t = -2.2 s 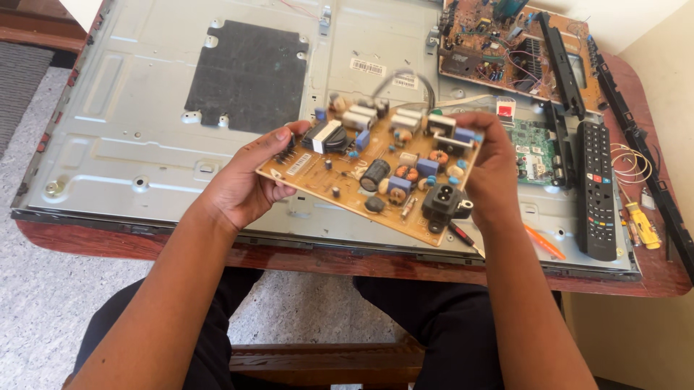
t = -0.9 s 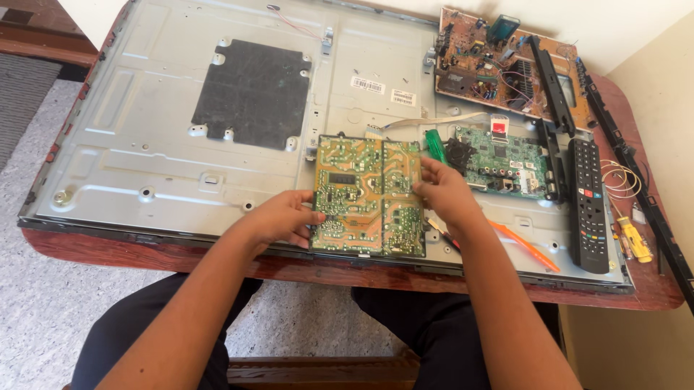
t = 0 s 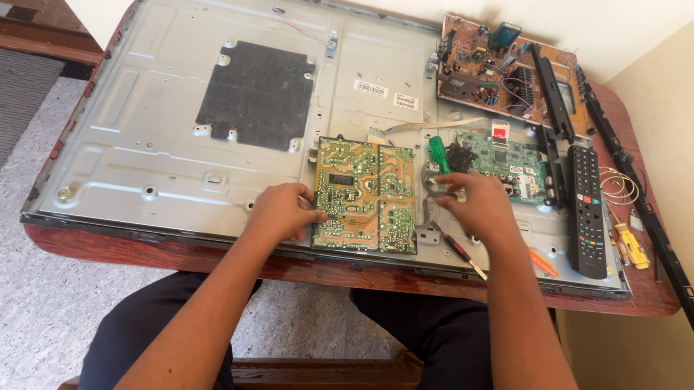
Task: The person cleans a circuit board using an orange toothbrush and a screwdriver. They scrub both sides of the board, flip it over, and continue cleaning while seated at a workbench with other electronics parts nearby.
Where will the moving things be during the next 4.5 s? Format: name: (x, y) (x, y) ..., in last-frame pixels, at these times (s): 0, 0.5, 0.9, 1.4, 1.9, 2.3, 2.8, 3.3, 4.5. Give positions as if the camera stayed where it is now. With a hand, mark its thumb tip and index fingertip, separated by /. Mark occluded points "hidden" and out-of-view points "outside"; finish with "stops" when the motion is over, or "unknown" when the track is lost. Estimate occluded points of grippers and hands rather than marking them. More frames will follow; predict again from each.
red and black screwdriver-like scraping tool: (457, 248) (457, 248) (457, 251) (405, 191) (397, 173) (386, 186) (377, 191) stops
left hand: (326, 218)/(313, 202) (331, 218)/(313, 176) (339, 246)/(335, 172) (377, 227)/(371, 210) (360, 215)/(352, 200) (358, 242)/(348, 182) stops
right hand: (436, 200)/(437, 180) (463, 249)/(470, 240) (453, 252)/(453, 240) (403, 190)/(399, 185) (378, 190)/(383, 183) (379, 197)/(385, 189) (374, 202)/(378, 195) stops

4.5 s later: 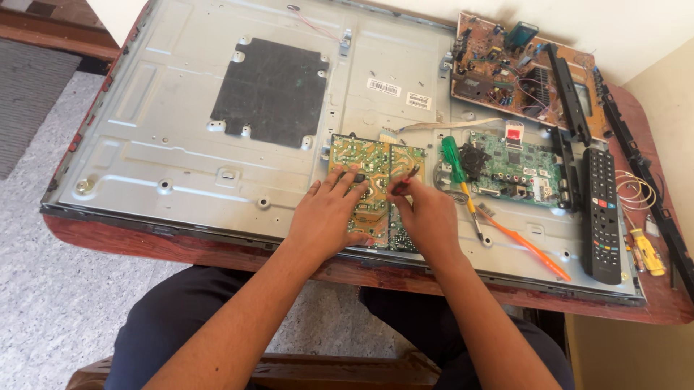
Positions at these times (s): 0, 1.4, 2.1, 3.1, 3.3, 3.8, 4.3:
red and black screwdriver-like scraping tool: (401, 187) (392, 184) (389, 185) (392, 185) (387, 181) (388, 188) (390, 181)

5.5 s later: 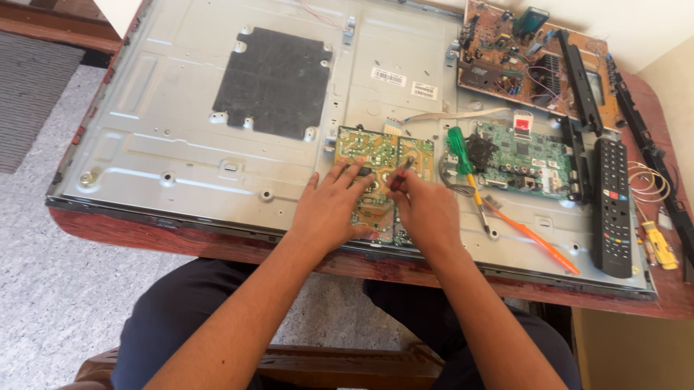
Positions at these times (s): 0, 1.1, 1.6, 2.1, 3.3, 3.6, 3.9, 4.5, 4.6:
red and black screwdriver-like scraping tool: (398, 180) (392, 184) (389, 190) (391, 188) (406, 176) (445, 170) (399, 170) (372, 132) (376, 136)
orange toothbrush: (531, 234) (531, 234) (531, 234) (531, 234) (531, 234) (531, 234) (531, 234) (545, 216) (537, 212)
left hand: (373, 240)/(371, 175) (374, 239)/(371, 175) (372, 238)/(371, 174) (373, 239)/(371, 174) (375, 239)/(373, 176) (396, 219)/(391, 190) (382, 183)/(383, 196) (364, 164)/(368, 177) (365, 166)/(369, 178)
right hand: (388, 189)/(392, 181) (384, 192)/(387, 187) (384, 193)/(387, 187) (385, 194)/(386, 187) (396, 187)/(404, 181) (422, 185)/(427, 170) (429, 200)/(432, 176) (539, 219)/(535, 210) (528, 214)/(519, 204)

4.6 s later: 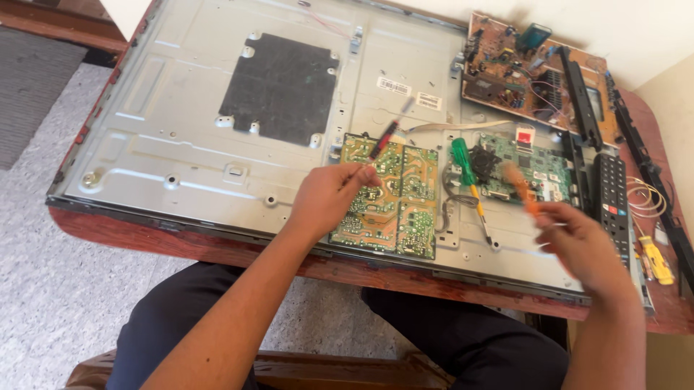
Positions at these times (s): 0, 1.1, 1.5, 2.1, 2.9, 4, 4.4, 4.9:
red and black screwdriver-like scraping tool: (383, 141) (383, 150) (382, 148) (393, 163) (404, 166) (367, 183) stops
orange toothbrush: (541, 218) (432, 237) (451, 221) (520, 232) stops
left hand: (372, 170)/(375, 183) (371, 170)/(372, 186) (371, 172)/(372, 187) (376, 186)/(377, 193) (378, 191)/(372, 200) (355, 235)/(341, 170) stops
right hand: (531, 220)/(522, 210) (437, 230)/(428, 218) (446, 230)/(439, 218) (519, 237)/(518, 224) (390, 177)/(389, 170) (363, 195)/(365, 189) stops

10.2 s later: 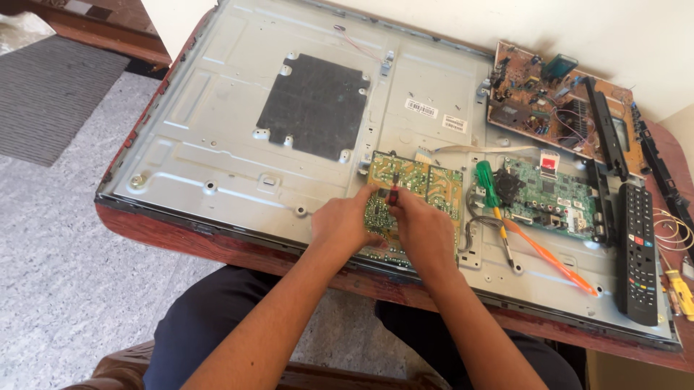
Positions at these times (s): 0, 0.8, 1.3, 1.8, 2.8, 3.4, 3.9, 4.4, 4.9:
red and black screwdriver-like scraping tool: (393, 196) (377, 199) (386, 197) (396, 198) (365, 197) (428, 176) (374, 157) (364, 148) (365, 149)
orange toothbrush: (549, 256) (549, 256) (549, 256) (549, 256) (549, 256) (549, 256) (549, 256) (545, 267) (472, 226)
left hand: (384, 248)/(373, 186) (382, 247)/(372, 186) (382, 247)/(372, 185) (383, 247)/(372, 186) (384, 248)/(374, 184) (394, 233)/(380, 182) (383, 166)/(383, 166) (371, 157)/(373, 158) (374, 157)/(375, 158)
right hand: (395, 208)/(398, 198) (384, 208)/(383, 202) (388, 210)/(386, 201) (390, 210)/(386, 194) (383, 210)/(377, 197) (408, 203)/(409, 187) (526, 221)/(531, 206) (530, 262)/(535, 248) (475, 236)/(468, 220)

